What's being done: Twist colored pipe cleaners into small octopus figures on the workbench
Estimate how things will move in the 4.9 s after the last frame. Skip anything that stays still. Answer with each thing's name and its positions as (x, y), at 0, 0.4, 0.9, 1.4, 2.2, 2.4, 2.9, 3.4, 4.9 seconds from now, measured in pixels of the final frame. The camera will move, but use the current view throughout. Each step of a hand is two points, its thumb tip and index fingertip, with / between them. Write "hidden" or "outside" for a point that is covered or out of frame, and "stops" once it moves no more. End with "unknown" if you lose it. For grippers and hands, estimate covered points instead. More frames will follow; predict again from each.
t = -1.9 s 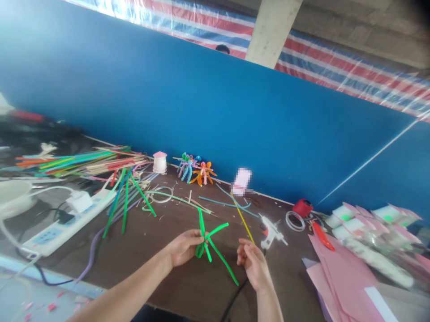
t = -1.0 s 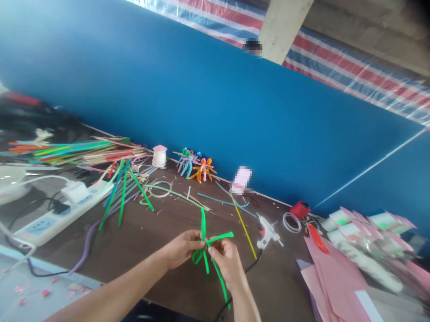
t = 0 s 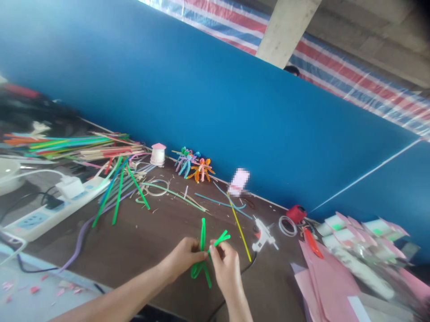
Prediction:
green pipe cleaner figure: (206, 251) (206, 258) (203, 263) (205, 245) (204, 259) (202, 250) (201, 241) (202, 246) (206, 264)
left hand: (211, 255)/(202, 261) (208, 259)/(197, 261) (211, 261)/(201, 264) (210, 243)/(206, 248) (200, 263)/(193, 267) (202, 253)/(194, 259) (204, 238)/(200, 247) (206, 245)/(201, 249) (207, 271)/(202, 271)
right hand: (213, 245)/(209, 248) (215, 240)/(219, 233) (206, 239)/(203, 242) (213, 254)/(210, 257) (221, 247)/(220, 252) (214, 249)/(211, 255) (218, 261)/(212, 266) (222, 257)/(215, 254) (208, 258)/(209, 269)

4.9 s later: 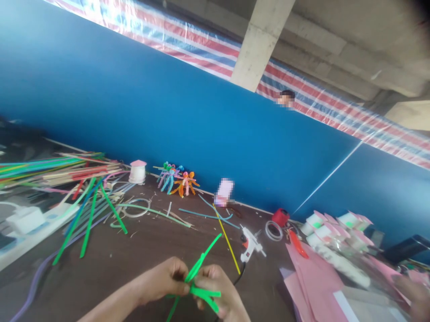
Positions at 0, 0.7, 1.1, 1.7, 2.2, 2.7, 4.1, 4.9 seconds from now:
green pipe cleaner figure: (191, 284) (189, 276) (190, 273) (191, 267) (189, 268) (193, 254) (188, 258) (189, 257)
left hand: (191, 292)/(186, 294) (190, 284)/(183, 288) (189, 277)/(187, 283) (192, 265)/(188, 279) (192, 260)/(189, 276) (193, 253)/(195, 262) (190, 255)/(192, 261) (190, 255)/(192, 260)
right hand: (193, 277)/(194, 290) (192, 285)/(191, 285) (194, 281)/(192, 282) (194, 276)/(194, 274) (192, 279)/(192, 278) (197, 265)/(194, 263) (194, 267)/(190, 264) (195, 268)/(190, 266)

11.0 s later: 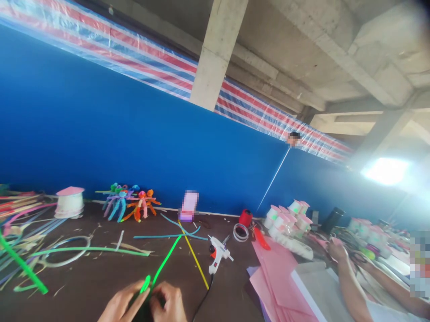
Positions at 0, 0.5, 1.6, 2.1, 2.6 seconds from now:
green pipe cleaner figure: (149, 286) (152, 291) (150, 302) (141, 302) (136, 304)
right hand: (151, 297)/(146, 300) (154, 296)/(150, 299) (152, 308)/(153, 297) (151, 313)/(140, 310) (149, 315)/(143, 314)

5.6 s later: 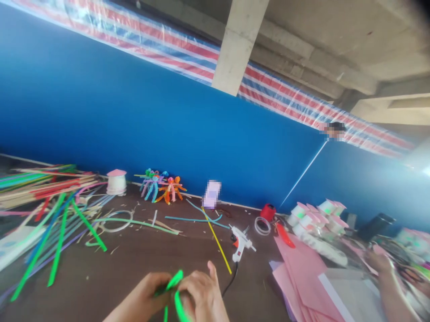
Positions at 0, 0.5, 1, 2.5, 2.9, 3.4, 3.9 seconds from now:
green pipe cleaner figure: (173, 288) (170, 298) (170, 291) (172, 293) (180, 278) (179, 273) (170, 248)
right hand: (188, 296)/(178, 294) (183, 295)/(179, 303) (188, 289)/(180, 291) (193, 288)/(184, 278) (183, 282)/(175, 286) (182, 274)/(177, 275) (215, 219)/(215, 217)

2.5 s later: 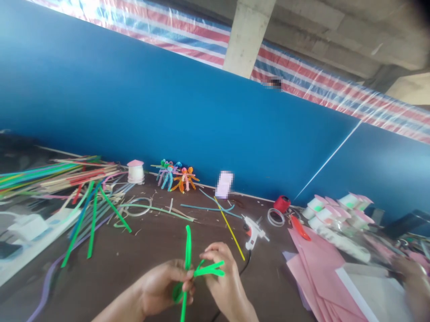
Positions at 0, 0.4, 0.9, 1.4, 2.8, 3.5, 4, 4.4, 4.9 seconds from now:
green pipe cleaner figure: (191, 274) (197, 261) (197, 256) (187, 233) (187, 232) (188, 231) (195, 245) (189, 253) (182, 263)
left hand: (194, 275)/(191, 278) (200, 262)/(199, 265) (199, 257)/(198, 265) (187, 234)/(186, 234) (188, 233)/(187, 233) (189, 232)/(187, 232) (195, 249)/(196, 250) (187, 261)/(187, 264) (186, 264)/(183, 267)
right hand: (209, 270)/(201, 261) (200, 264)/(193, 267) (200, 257)/(195, 258) (228, 209)/(227, 207) (225, 198)/(226, 196) (221, 200)/(220, 201) (201, 243)/(199, 244) (196, 260)/(191, 258) (193, 263)/(185, 264)

